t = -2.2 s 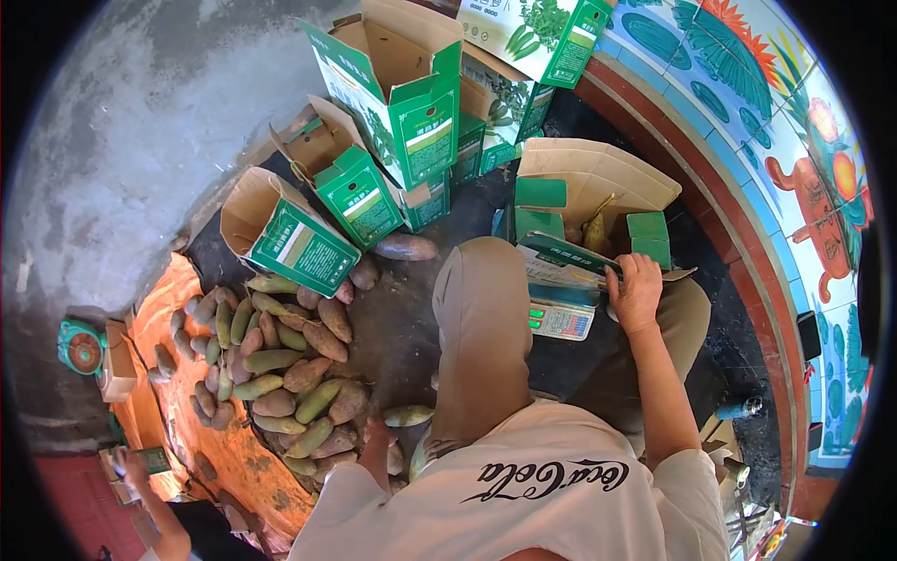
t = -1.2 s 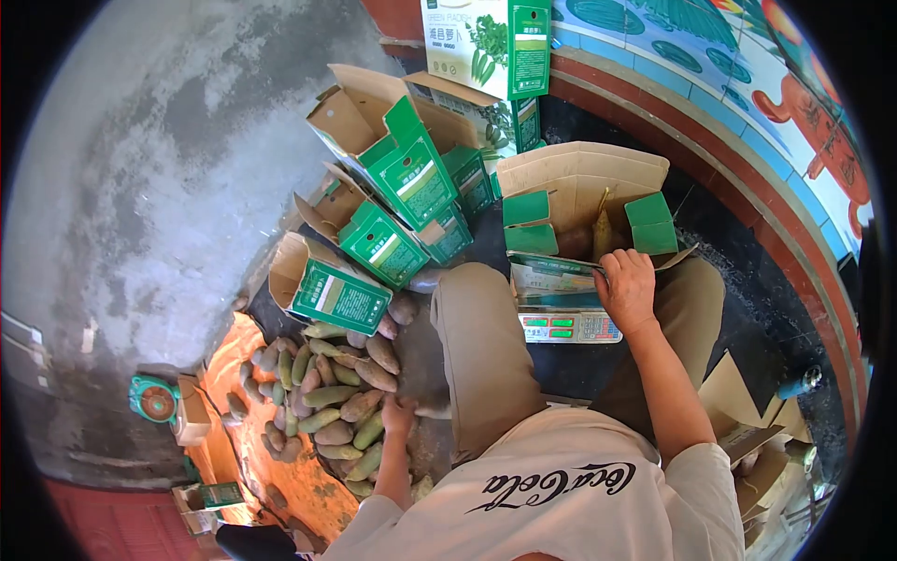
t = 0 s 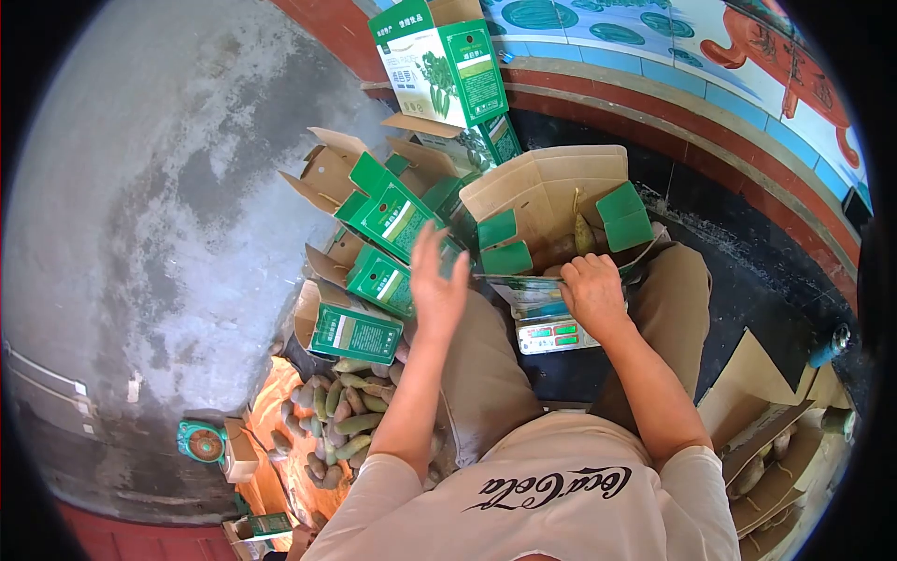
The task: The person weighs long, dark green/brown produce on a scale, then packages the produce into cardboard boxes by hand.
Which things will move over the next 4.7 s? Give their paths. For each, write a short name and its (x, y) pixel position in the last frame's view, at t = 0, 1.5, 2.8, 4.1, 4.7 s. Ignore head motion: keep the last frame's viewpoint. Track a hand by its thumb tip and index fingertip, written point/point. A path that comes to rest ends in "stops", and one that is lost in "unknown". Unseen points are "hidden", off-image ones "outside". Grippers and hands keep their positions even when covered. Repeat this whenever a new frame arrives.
small green radish: (476, 450) (476, 450) (459, 414) (550, 252) (550, 252)
left hand: (464, 259)/(443, 231) (477, 436)/(475, 417) (466, 416)/(466, 416) (442, 248)/(437, 226) (486, 413)/(480, 409)

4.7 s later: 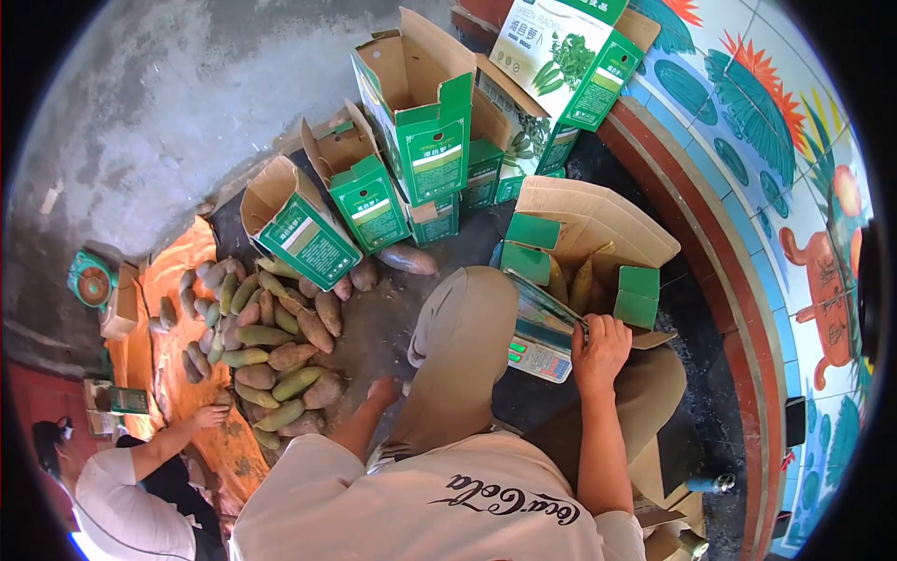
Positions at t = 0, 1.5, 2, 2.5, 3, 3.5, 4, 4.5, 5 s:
reddish-brown radish: (408, 390) (428, 384) (393, 371) (460, 219) (600, 316) stops
left hand: (402, 386)/(395, 378) (430, 400)/(414, 384) (391, 369)/(392, 374) (444, 228)/(449, 216) (513, 229)/(510, 202) (355, 362)/(349, 359) (376, 431)/(369, 422) (394, 460)/(385, 444) (395, 457)/(384, 439)

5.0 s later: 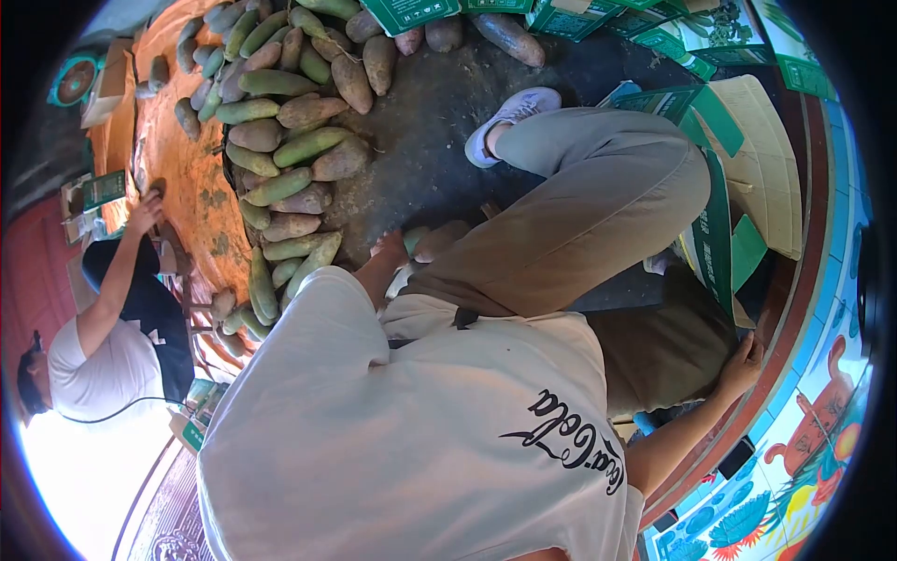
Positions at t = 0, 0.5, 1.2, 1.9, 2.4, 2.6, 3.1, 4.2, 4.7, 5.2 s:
thick tan-brown radish: (442, 240) (441, 233) (434, 215) (621, 28) (716, 196) stops
large green radish: (398, 259) (398, 259) (398, 259) hidden hidden hidden hidden hidden hidden (389, 211)
left hand: (406, 261)/(397, 234) (414, 245)/(413, 220) (441, 222)/(424, 203) (690, 110)/(670, 47) (772, 213)/(785, 175) (733, 138)/(739, 104) (390, 192)/(382, 169) (398, 242)/(393, 229) (400, 230)/(399, 223) (409, 211)/(388, 179)

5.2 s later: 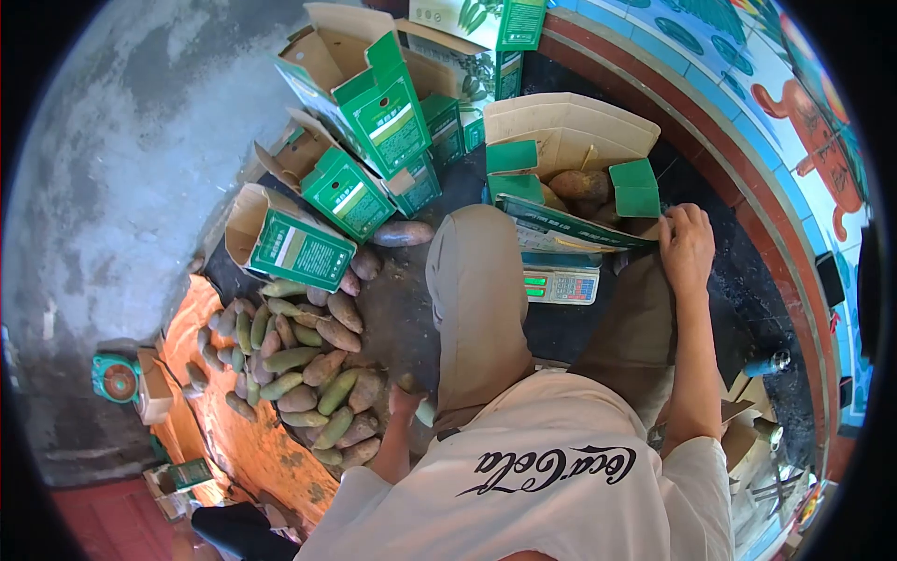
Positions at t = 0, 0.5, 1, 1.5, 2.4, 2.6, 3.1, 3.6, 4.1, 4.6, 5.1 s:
large green radish: (419, 404) (343, 238) (570, 144) (571, 197) stops
left hand: (427, 394)/(401, 383) (364, 250)/(315, 230) (602, 165)/(590, 112) (574, 191)/(575, 163) (396, 390)/(386, 387) (408, 405)/(399, 401) (402, 368)/(391, 363) (370, 310)/(370, 300) (402, 230)/(399, 217) (470, 161)/(466, 146) (568, 146)/(568, 139)
right hand: (664, 219)/(671, 216) (622, 253)/(632, 242) (626, 254)/(633, 245) (626, 254)/(632, 247) (634, 239)/(642, 234) (632, 239)/(640, 235) (635, 236)/(643, 235) (639, 248)/(649, 248) (642, 246)/(653, 249) (642, 243)/(654, 242) (645, 247)/(657, 241)

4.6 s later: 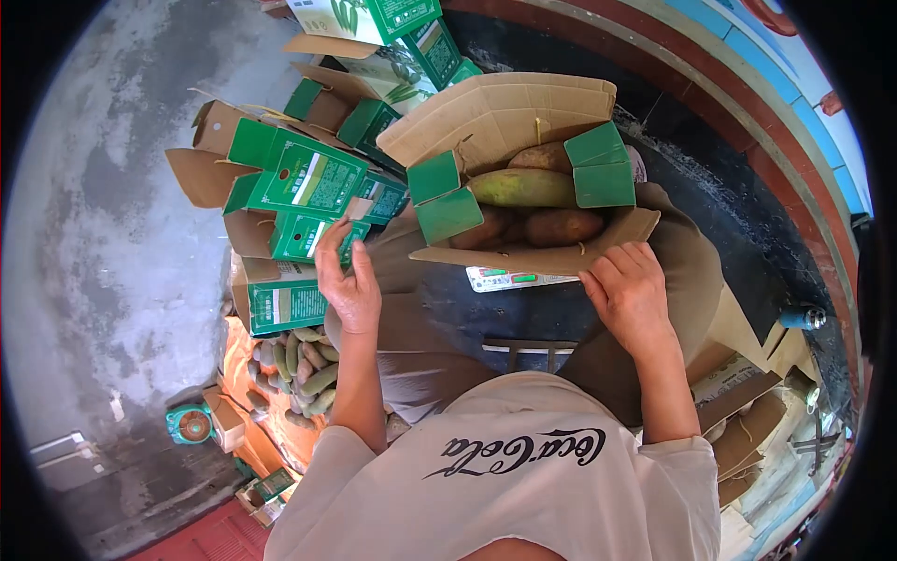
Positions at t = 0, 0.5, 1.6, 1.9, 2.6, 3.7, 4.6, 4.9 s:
small green radish: (502, 206) (502, 206) (502, 206) (483, 189) (473, 187) (276, 364) hidden hidden
left hand: (358, 241)/(348, 225) (471, 168)/(472, 156) (415, 218)/(421, 194) (447, 190)/(444, 155) (448, 179)/(438, 183) (213, 362)/(231, 361) (334, 399)/(319, 401) (312, 349)/(299, 342)
right hand: (588, 277)/(602, 276) (591, 283)/(606, 277) (592, 292)/(603, 278) (592, 290)/(604, 278) (593, 291)/(606, 282) (570, 276)/(574, 272) (564, 275)/(570, 271) (563, 273)/(570, 266)

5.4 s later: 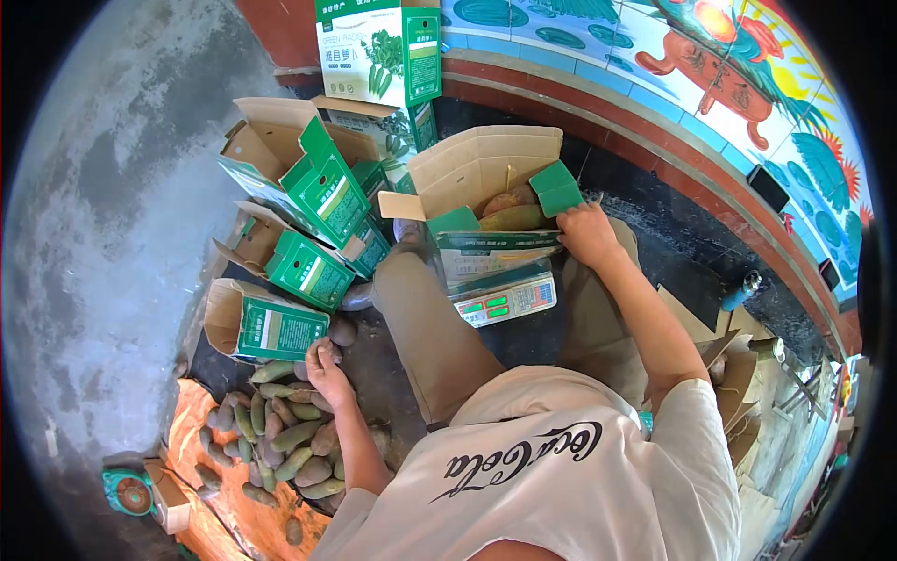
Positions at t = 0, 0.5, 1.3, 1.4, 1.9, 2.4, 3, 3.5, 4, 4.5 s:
open green cardboard produce box: (498, 213) (498, 213) (495, 205) (492, 206) (505, 212) (598, 220) (676, 314) (667, 320) stops
large green radish: (512, 219) (512, 219) (512, 219) (512, 219) (512, 219) (512, 219) (512, 219) (653, 329) (657, 321) (652, 331)
left hand: (321, 348)/(322, 340) (321, 347)/(328, 339) (467, 236)/(468, 225) (495, 235)/(494, 218) (501, 243)/(499, 235) (580, 249)/(586, 245) (649, 282)/(651, 278) (462, 231)/(465, 228) (383, 260)/(380, 258) (365, 270)/(364, 270)
right hand: (561, 239)/(566, 228) (565, 214)/(574, 212) (516, 145)/(518, 130) (522, 139)/(522, 125) (531, 151)/(528, 150) (652, 194)/(654, 194) (721, 278)/(722, 272) (657, 340)/(648, 319) (657, 331)/(662, 309) (651, 306)/(649, 304)

